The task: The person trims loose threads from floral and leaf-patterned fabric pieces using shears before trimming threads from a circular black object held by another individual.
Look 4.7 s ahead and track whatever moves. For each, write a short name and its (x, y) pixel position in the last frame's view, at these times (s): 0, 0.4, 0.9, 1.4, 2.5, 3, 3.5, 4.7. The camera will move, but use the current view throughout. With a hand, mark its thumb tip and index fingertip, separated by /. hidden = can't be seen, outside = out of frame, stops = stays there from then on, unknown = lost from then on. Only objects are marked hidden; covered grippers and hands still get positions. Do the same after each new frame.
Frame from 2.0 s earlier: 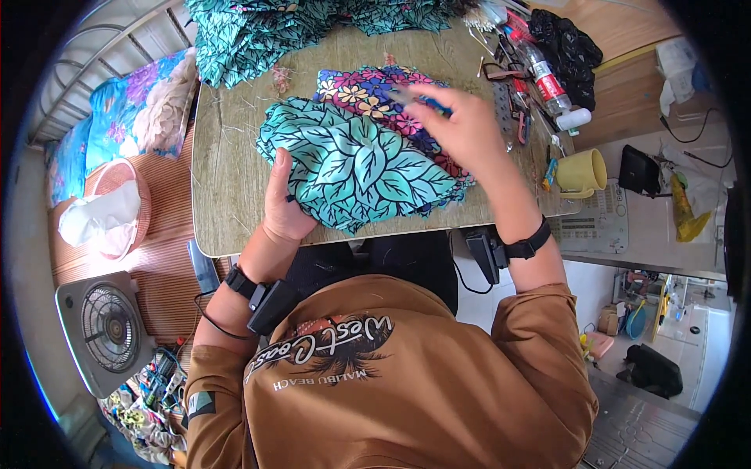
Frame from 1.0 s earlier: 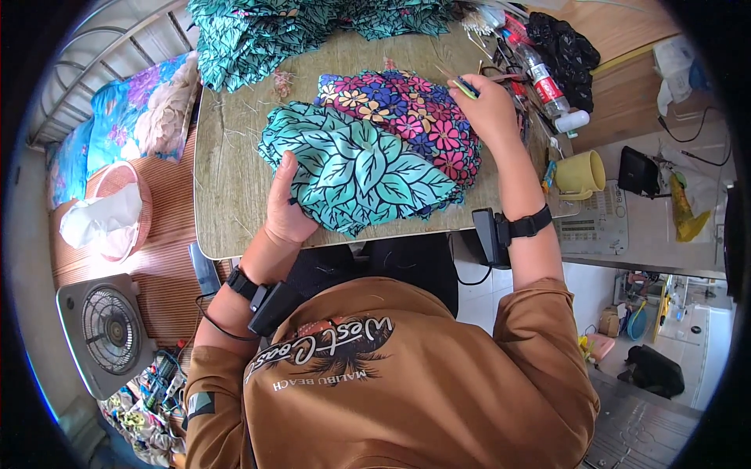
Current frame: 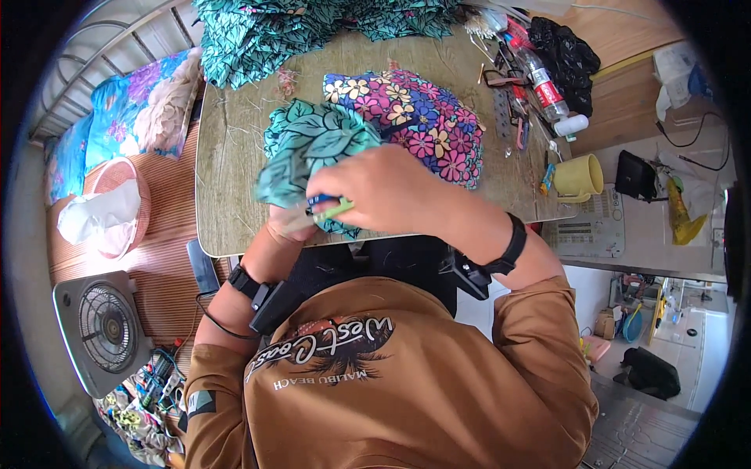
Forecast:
blue and green thread snips: (319, 211) (422, 107) (413, 129) (443, 119) (434, 125) (468, 106) (461, 96) (278, 213)
stack of teal leaf-print fabric pieces: (323, 158) (350, 169) (343, 175) (309, 179) (307, 178) (308, 179) (310, 179) (301, 168)
floral and leaf-print fabric piece: (329, 158) (351, 167) hidden hidden hidden hidden hidden hidden
floral and leaf-print fabric piece: (413, 120) (413, 120) (413, 120) (413, 120) (413, 120) (413, 120) (413, 120) (317, 152)
left hand: (282, 156)/(323, 136) (249, 150)/(324, 118) (268, 164)/(312, 142) (267, 167)/(283, 148) (264, 166)/(282, 150) (264, 167)/(281, 150) (265, 165)/(283, 149) (242, 170)/(276, 160)
right hand: (331, 201)/(321, 180) (397, 124)/(402, 92) (409, 143)/(413, 116) (442, 131)/(444, 106) (435, 136)/(430, 115) (462, 107)/(469, 101) (451, 101)/(461, 99) (287, 216)/(272, 192)

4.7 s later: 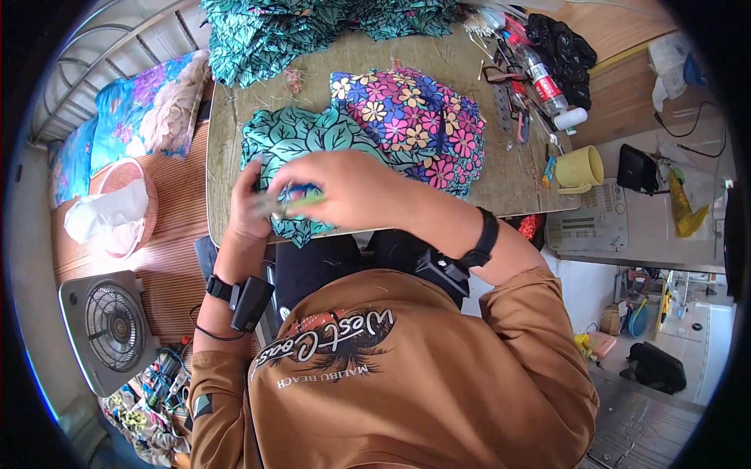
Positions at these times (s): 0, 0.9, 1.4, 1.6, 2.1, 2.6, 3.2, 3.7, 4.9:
blue and green thread snips: (289, 203) (441, 109) (435, 109) (437, 108) (438, 109) (438, 109) (479, 99) (481, 98) (443, 89)
floral and leaf-print fabric piece: (326, 143) (317, 170) hidden hidden hidden hidden hidden hidden hidden
left hand: (251, 165)/(284, 155) (270, 155)/(288, 142) (271, 156)/(288, 143) unknown
right hand: (297, 205)/(283, 182) (432, 117)/(438, 98) (431, 116)/(434, 100) (432, 116)/(435, 100) (432, 117)/(435, 101) (433, 116)/(435, 101) (467, 99)/(471, 94) (469, 99)/(477, 96) (418, 96)/(425, 84)

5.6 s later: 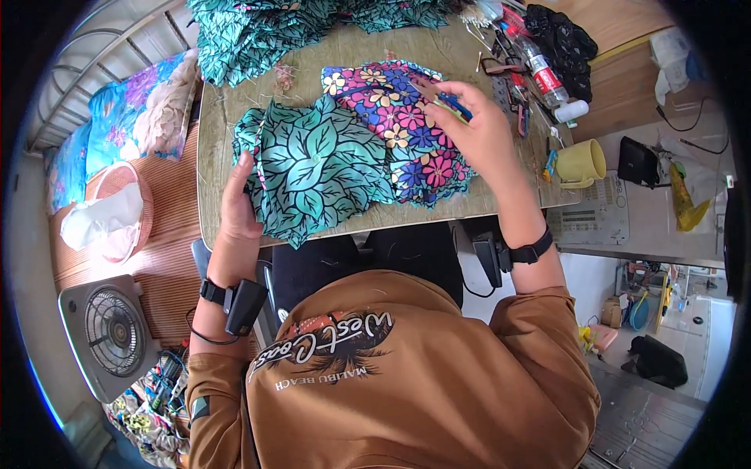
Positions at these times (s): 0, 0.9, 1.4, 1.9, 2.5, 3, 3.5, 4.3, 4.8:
blue and green thread snips: (444, 101) (428, 105) (437, 96) (404, 109) (440, 82) (412, 103) (464, 84) (451, 75) (445, 69)
left hand: (243, 151)/(273, 137) (251, 148)/(279, 127) (268, 158)/(281, 130) (267, 152)/(286, 131) (266, 157)/(285, 137) (264, 155)/(284, 136) stops
right hand: (428, 112)/(440, 89) (423, 116)/(430, 95) (431, 106)/(434, 86) (402, 120)/(400, 98) (428, 89)/(435, 78) (409, 110)/(408, 94) (446, 87)/(453, 78) (439, 81)/(449, 80) (433, 70)/(446, 67)

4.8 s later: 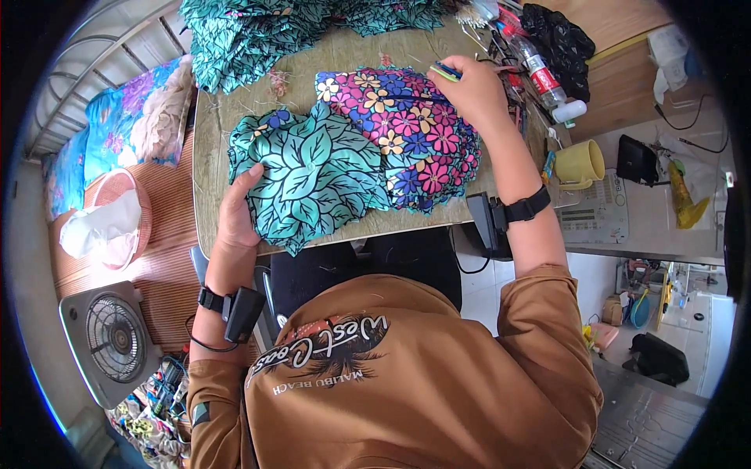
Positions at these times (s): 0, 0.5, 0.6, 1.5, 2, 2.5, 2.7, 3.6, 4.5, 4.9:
blue and green thread snips: (441, 72) (440, 73) (439, 71) (438, 62) (326, 117) (381, 124) (416, 114) (410, 123) (409, 123) (455, 88)
floral and leaf-print fabric piece: (404, 131) (404, 131) (404, 131) (403, 125) (336, 123) (315, 164) (313, 165) hidden hidden hidden
right hand: (430, 73)/(443, 70) (433, 81)/(443, 78) (432, 78)/(442, 73) (430, 62)/(442, 51) (310, 129)/(313, 108) (358, 150)/(360, 119) (401, 130)/(413, 104) (409, 138)/(407, 115) (406, 136)/(403, 116) (441, 94)/(452, 81)

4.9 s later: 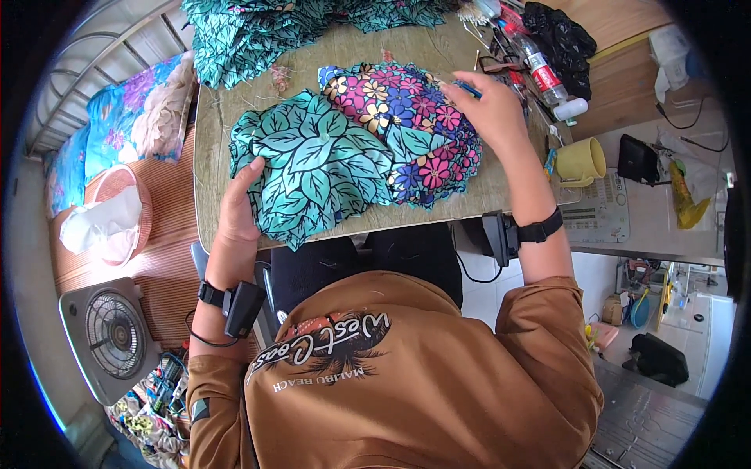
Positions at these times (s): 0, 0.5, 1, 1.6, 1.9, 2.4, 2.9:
blue and green thread snips: (459, 86) (456, 85) (451, 83) (428, 80) (423, 76) (310, 97) (408, 102)
floral and leaf-print fabric piece: (406, 129) (406, 129) (406, 129) (402, 128) (400, 127) (339, 136) (315, 152)
right hand: (445, 91)/(455, 78) (443, 90)/(456, 80) (437, 89)/(448, 82) (418, 88)/(430, 79) (413, 86)/(427, 80) (292, 117)/(303, 93) (388, 122)/(390, 90)

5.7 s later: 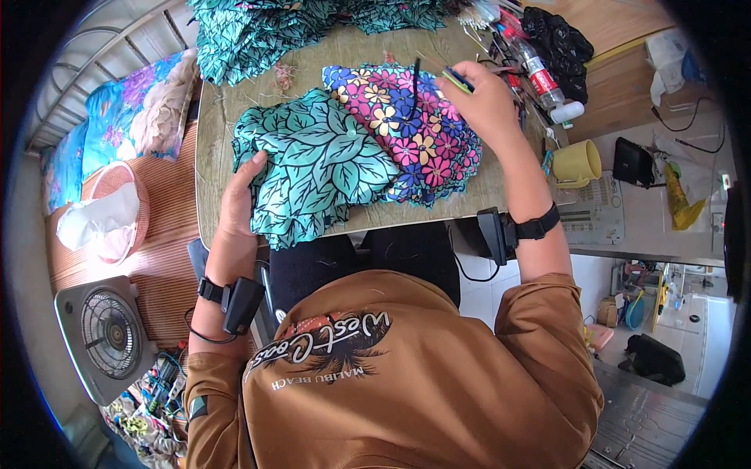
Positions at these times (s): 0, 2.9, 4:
blue and green thread snips: (453, 77) (411, 109) (406, 111)
floral and leaf-print fabric piece: (408, 129) hidden (328, 151)
right hand: (436, 84)/(449, 79) (408, 117)/(405, 98) (404, 121)/(403, 103)

